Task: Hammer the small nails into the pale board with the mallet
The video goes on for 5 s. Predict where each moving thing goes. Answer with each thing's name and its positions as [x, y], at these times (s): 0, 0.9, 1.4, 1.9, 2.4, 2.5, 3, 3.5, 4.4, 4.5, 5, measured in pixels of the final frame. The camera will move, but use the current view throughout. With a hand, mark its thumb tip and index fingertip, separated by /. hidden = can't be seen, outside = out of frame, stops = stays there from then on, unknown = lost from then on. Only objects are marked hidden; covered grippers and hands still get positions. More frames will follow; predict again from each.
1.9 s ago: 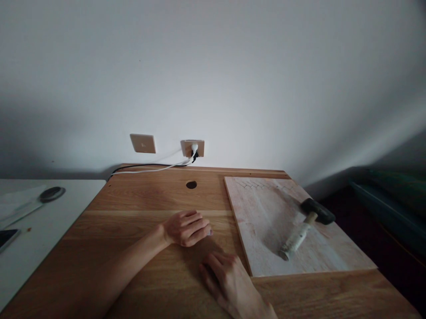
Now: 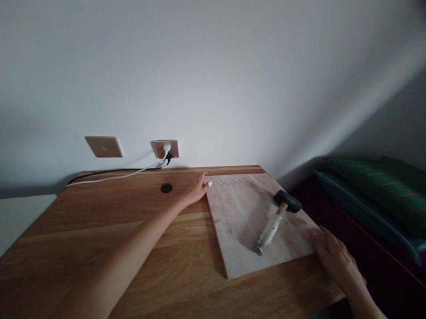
pale wooden board: [254, 222] [181, 243] stops
left hand: [209, 182]/[210, 175] [140, 187]/[141, 187] [141, 198]/[153, 197] [145, 195]/[155, 195] [148, 194]/[156, 194] [150, 194]/[157, 194] [152, 192]/[155, 196] [156, 194]/[157, 199] [161, 193]/[166, 196] [161, 192]/[165, 196] [164, 205]/[163, 208]

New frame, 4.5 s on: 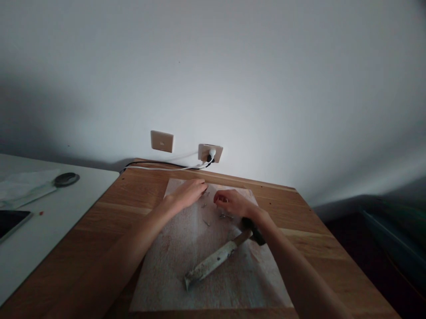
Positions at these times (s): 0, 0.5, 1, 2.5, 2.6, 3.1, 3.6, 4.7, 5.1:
pale wooden board: [210, 242] [210, 242] [210, 242] [169, 243] [153, 242] [134, 242] [171, 249] [217, 253] [217, 253]
black-headed mallet with pale handle: [230, 246] [230, 246] [230, 246] [230, 246] [230, 246] [230, 246] [230, 246] [231, 267] [264, 276]
left hand: [201, 190]/[204, 194] [206, 203]/[206, 206] [203, 183]/[204, 183] [125, 201]/[124, 198] [110, 199]/[110, 198] [79, 203]/[78, 200] [120, 213]/[121, 210] [192, 229]/[207, 229] [193, 221]/[203, 217]
right hand: [218, 199]/[214, 201] [207, 193]/[208, 193] [214, 190]/[208, 191] [236, 287]/[232, 263] [221, 290]/[217, 264] [208, 286]/[204, 262] [248, 271]/[241, 255] [235, 267]/[228, 263] [266, 266]/[261, 258]

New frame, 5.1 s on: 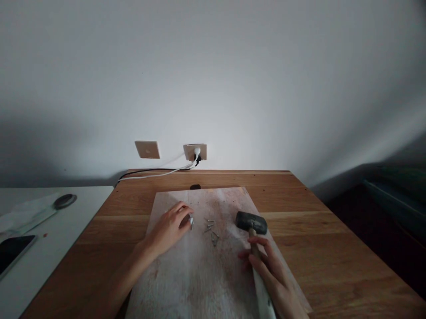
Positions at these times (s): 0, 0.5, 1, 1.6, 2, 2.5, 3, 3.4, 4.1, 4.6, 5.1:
black-headed mallet with pale handle: [257, 261] [273, 228] [270, 226] [272, 226] [274, 227] [277, 226] [276, 226] [274, 224] [274, 226] [275, 225] [277, 236]
small metal nail: hidden hidden hidden hidden hidden hidden hidden hidden [192, 215] [231, 192] [232, 193]
left hand: [186, 220]/[195, 215] [188, 219]/[193, 219] [187, 219]/[193, 219] [187, 220]/[193, 220] [186, 220]/[192, 221] [187, 221]/[192, 222] [186, 222]/[191, 222] [185, 223]/[191, 223] [188, 216]/[194, 216] [228, 194]/[232, 195] [226, 197]/[232, 198]
right hand: [252, 250]/[251, 244] [258, 218]/[259, 207] [259, 212]/[259, 204] [260, 211]/[259, 204] [260, 210]/[260, 203] [262, 208]/[264, 202] [262, 207]/[263, 202] [261, 206]/[262, 202] [264, 209]/[264, 203] [265, 211]/[264, 203] [262, 220]/[258, 205]

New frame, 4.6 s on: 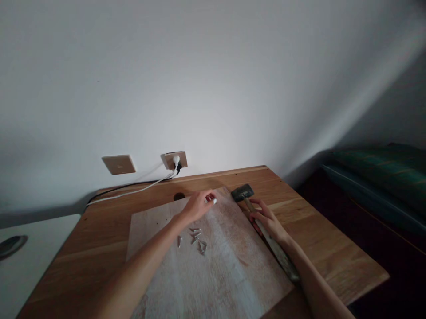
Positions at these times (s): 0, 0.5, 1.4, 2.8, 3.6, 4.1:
black-headed mallet with pale handle: [259, 223] [261, 234] [254, 232] [249, 237] stops
small metal nail: hidden hidden hidden [201, 229] [206, 219] [210, 210]
left hand: [212, 201]/[216, 201] [211, 203]/[217, 204] [213, 203]/[219, 196] [200, 224]/[197, 222] [202, 217]/[206, 216] [205, 214]/[212, 212]
right hand: [249, 211]/[247, 203] [246, 221]/[241, 207] [241, 223]/[241, 215] [237, 228]/[237, 218] stops

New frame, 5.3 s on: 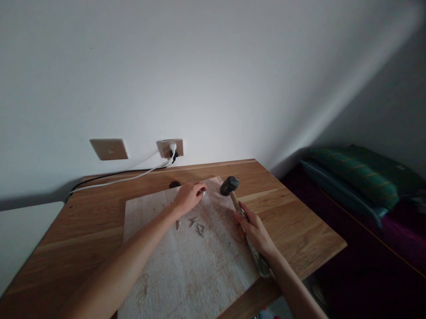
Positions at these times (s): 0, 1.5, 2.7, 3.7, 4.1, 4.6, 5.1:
black-headed mallet with pale handle: [244, 220] [229, 214] [237, 229] stops
small metal nail: hidden hidden [196, 223] [195, 207] [206, 205] [194, 197] [196, 198]
left hand: [201, 193]/[207, 192] [200, 194]/[205, 180] [194, 221]/[193, 220] [186, 213]/[195, 212] [201, 209]/[210, 204] [190, 196]/[198, 191] [193, 199]/[194, 201]
right hand: [234, 211]/[231, 208] [218, 209]/[216, 200] [228, 223]/[227, 212] stops

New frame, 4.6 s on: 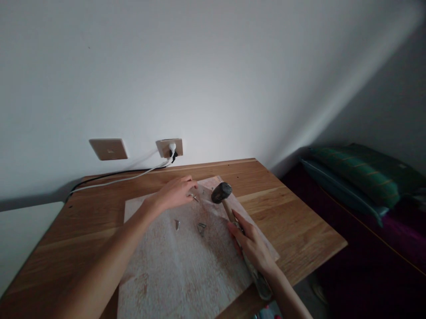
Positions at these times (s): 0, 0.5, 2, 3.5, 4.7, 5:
small metal nail: hidden hidden hidden [196, 216] [186, 195] [188, 191]
left hand: [190, 196]/[198, 191] [193, 199]/[194, 201] [195, 196]/[198, 195] [191, 215]/[195, 214] [180, 196]/[188, 199] [183, 194]/[188, 195]

